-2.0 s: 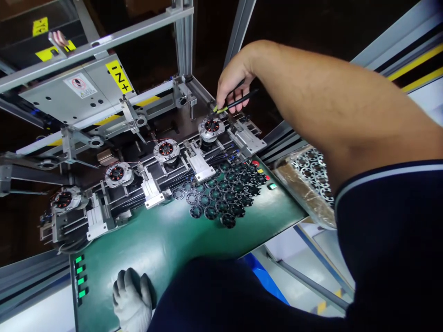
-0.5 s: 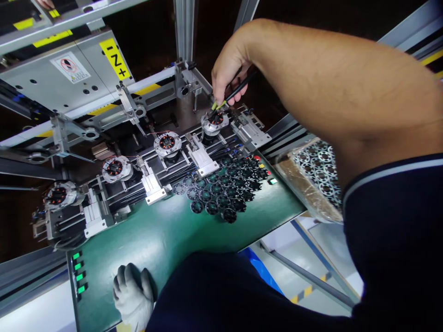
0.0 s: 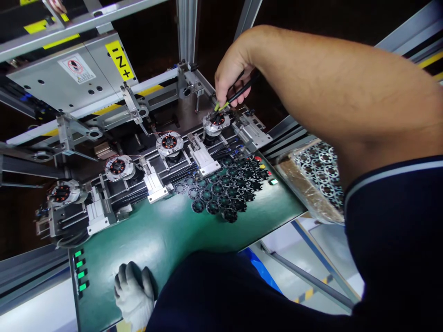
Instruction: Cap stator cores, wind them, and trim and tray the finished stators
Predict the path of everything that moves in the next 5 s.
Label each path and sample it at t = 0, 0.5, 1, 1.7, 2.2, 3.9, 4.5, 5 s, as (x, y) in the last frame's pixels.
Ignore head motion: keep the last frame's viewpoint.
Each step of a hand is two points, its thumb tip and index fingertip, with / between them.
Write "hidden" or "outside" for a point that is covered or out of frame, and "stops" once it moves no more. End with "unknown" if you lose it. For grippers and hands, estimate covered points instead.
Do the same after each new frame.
cutting pliers with black and yellow handles: (224, 106) (187, 199) (187, 222) stops
copper-wound stator: (62, 193) (62, 193) hidden hidden hidden (61, 192) (129, 267) (130, 264)
copper-wound stator: (118, 166) (118, 166) (118, 166) (118, 166) (118, 166) (118, 166) (121, 163) (105, 191)
left hand: (145, 271)/(129, 259) (143, 270)/(129, 261) (144, 275)/(128, 262) (145, 274)/(129, 262) (143, 275)/(129, 263) (72, 196)/(60, 202) (132, 272)/(130, 265) (133, 266)/(131, 260)
right hand: (218, 105)/(215, 97) (188, 213)/(177, 200) outside outside (188, 319)/(186, 312) (177, 260)/(172, 262) (129, 175)/(127, 167) (110, 207)/(117, 197)

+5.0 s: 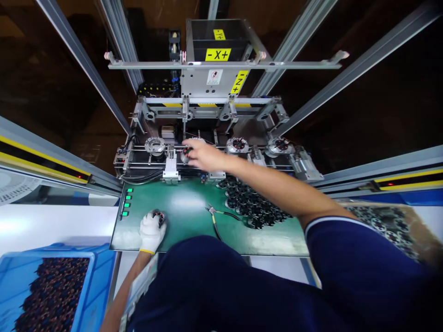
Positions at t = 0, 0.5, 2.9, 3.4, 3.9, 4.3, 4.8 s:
copper-wound stator: (159, 219) (171, 211) stops
copper-wound stator: (187, 154) (181, 209) stops
copper-wound stator: (238, 144) (238, 144) (157, 231) (160, 227) (161, 224) (165, 223) (181, 218)
copper-wound stator: (281, 144) (281, 144) (286, 146) (246, 174) (209, 200) (181, 220) (181, 222)
left hand: (163, 221)/(160, 217) (171, 203)/(170, 195) (161, 234)/(157, 236) (164, 235)/(159, 229) (166, 232)/(162, 226) (173, 228)/(163, 217) (189, 223)/(182, 207)
right hand: (186, 166)/(190, 163) (196, 220)/(192, 208) (280, 140)/(284, 142) unknown

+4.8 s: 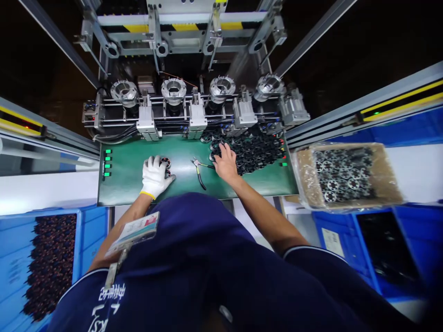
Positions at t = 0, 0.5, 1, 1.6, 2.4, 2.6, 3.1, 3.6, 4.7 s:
copper-wound stator: (167, 173) (161, 177) (155, 181) stops
black-capped unwound stator core: (217, 152) (193, 154) (124, 78) (125, 88) stops
black-capped unwound stator core: hidden hidden hidden hidden hidden hidden (238, 159) (218, 158) (173, 82)
left hand: (174, 177)/(167, 163) (174, 180)/(168, 168) (168, 187)/(154, 171) (165, 187)/(155, 173) (163, 185)/(153, 171) (163, 183)/(152, 170) (163, 184)/(149, 168) (162, 184)/(150, 170) (160, 184)/(153, 172)
right hand: (213, 161)/(212, 160) (197, 152)/(192, 158) (120, 92)/(128, 90) (121, 95)/(127, 93) (155, 138)/(143, 132) (194, 170)/(187, 165) (230, 170)/(227, 163) (220, 159)/(215, 161) (177, 92)/(174, 94)

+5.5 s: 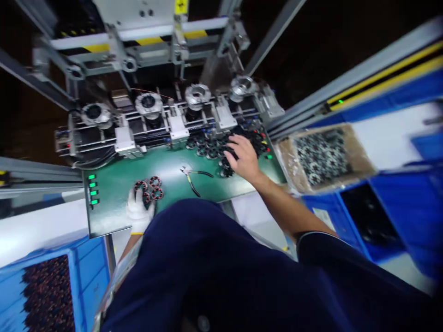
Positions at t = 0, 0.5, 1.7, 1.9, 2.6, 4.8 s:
black-capped unwound stator core: (225, 170) (232, 171) (200, 85) (200, 86) (200, 86) (202, 89)
left hand: (154, 200)/(141, 189) (155, 199)/(139, 187) (154, 200)/(142, 190) (154, 199)/(142, 189) (154, 200)/(141, 189) (157, 196)/(149, 181)
right hand: (224, 154)/(223, 147) (227, 179)/(225, 174) (202, 96)/(197, 94) (200, 95)/(196, 94) (198, 96)/(195, 96) (216, 174)/(214, 173)

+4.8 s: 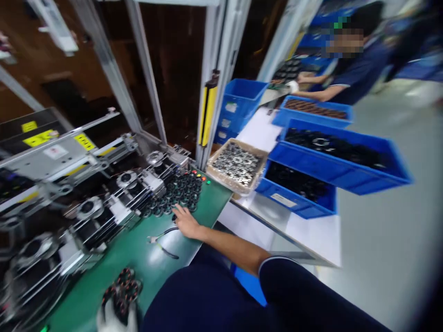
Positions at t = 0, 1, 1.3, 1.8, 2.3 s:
copper-wound stator: (121, 306) (118, 312) stops
black-capped unwound stator core: (176, 217) (154, 153) (156, 155) (156, 158) (157, 159)
left hand: (130, 300)/(114, 287) (128, 315)/(102, 306) (127, 314)/(103, 305) (128, 317)/(104, 309) (127, 316)/(105, 309)
right hand: (176, 227)/(175, 228) (155, 159)/(154, 157) (154, 160)/(157, 157) (159, 152)/(156, 153) (165, 157)/(158, 160)

